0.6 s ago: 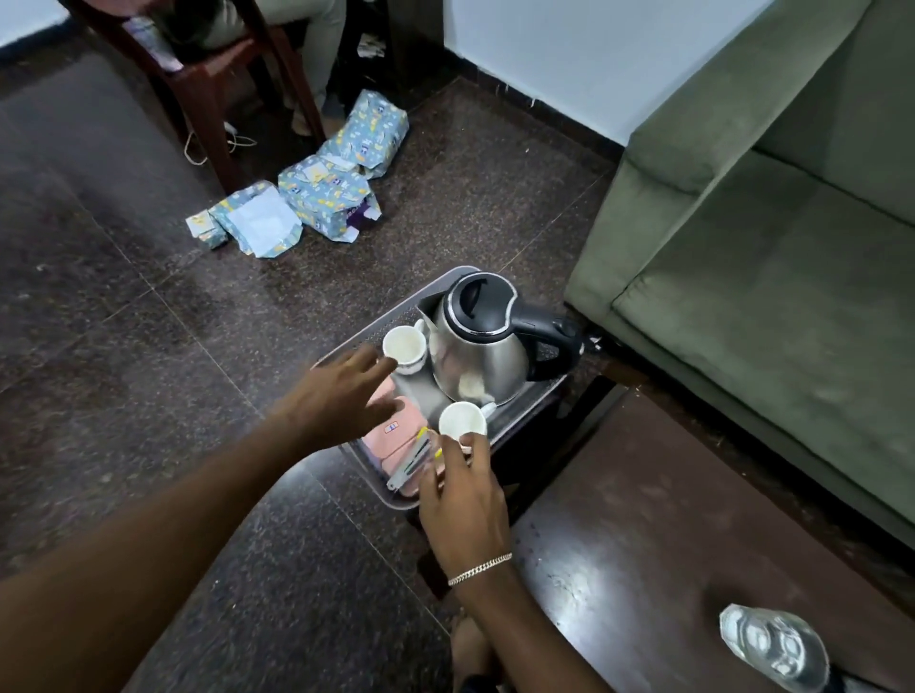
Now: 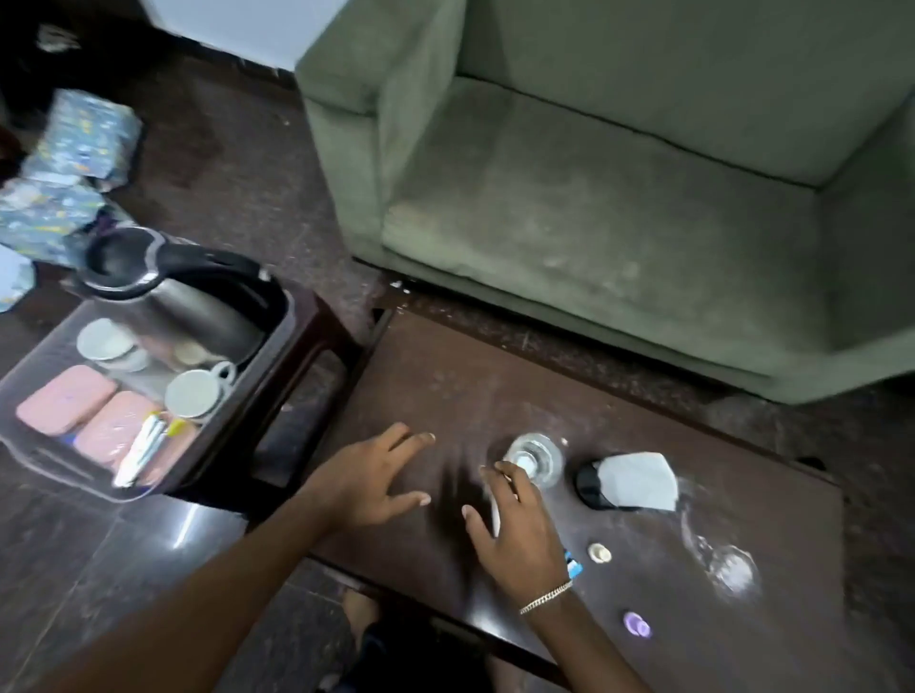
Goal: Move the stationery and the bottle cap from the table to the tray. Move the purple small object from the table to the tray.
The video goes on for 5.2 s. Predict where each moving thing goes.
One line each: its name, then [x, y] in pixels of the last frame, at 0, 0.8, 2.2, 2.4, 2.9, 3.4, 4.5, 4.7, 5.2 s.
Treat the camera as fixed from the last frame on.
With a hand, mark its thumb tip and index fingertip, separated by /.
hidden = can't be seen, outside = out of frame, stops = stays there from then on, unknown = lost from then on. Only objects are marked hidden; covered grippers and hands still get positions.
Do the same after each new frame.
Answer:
small blue stapler: [572, 566] [584, 573] [93, 427] [103, 423] [102, 431] stops
cream bottle cap: [599, 553] [608, 558] [104, 406] [117, 409] [131, 412] stops
small purple cylinder: [636, 624] [636, 624] [636, 624] [636, 624] [636, 624] [636, 624] [648, 629] [646, 624] [569, 551]
left hand: [431, 494]/[429, 431] [574, 580]/[564, 556] [108, 431]/[82, 425] [116, 423]/[83, 422] [117, 425]/[80, 403] [328, 442]/[313, 387] [605, 603]/[606, 550] [603, 614]/[611, 573] [540, 556]/[559, 528]
right hand: [469, 510]/[482, 473] [601, 585]/[598, 553] [108, 412]/[115, 396] [118, 413]/[128, 401] [140, 423]/[136, 395] [337, 443]/[350, 396] [622, 641]/[630, 609] [634, 636]/[630, 611] [557, 554]/[554, 542]

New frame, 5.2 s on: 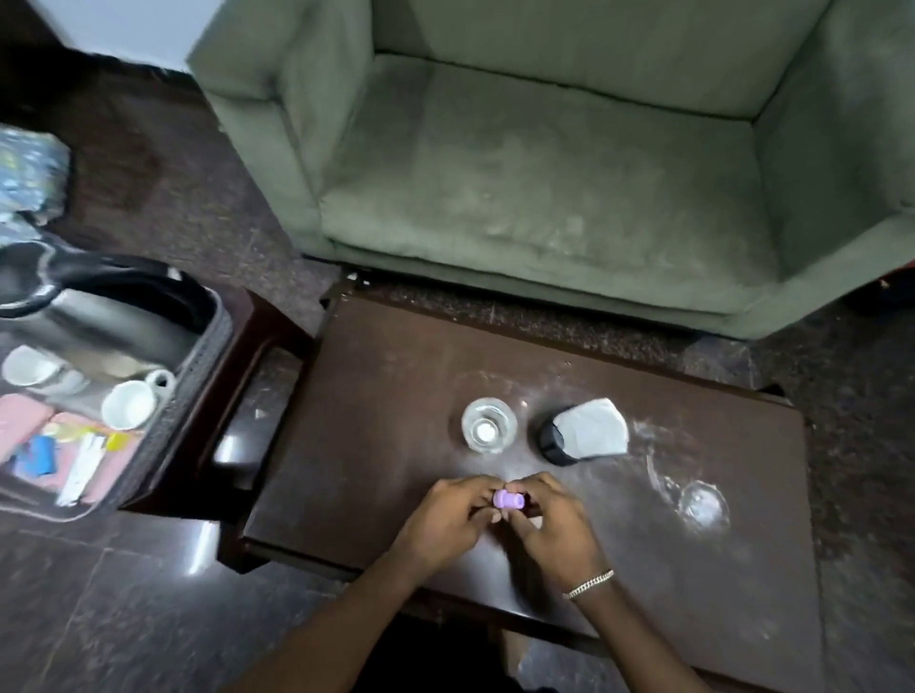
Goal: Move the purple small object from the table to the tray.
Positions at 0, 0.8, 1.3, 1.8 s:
small purple cylinder: [509, 500] outside outside outside
left hand: [491, 511]/[507, 482] [51, 413]/[34, 396] outside outside
right hand: [506, 507]/[501, 495] [64, 403]/[53, 383] outside outside

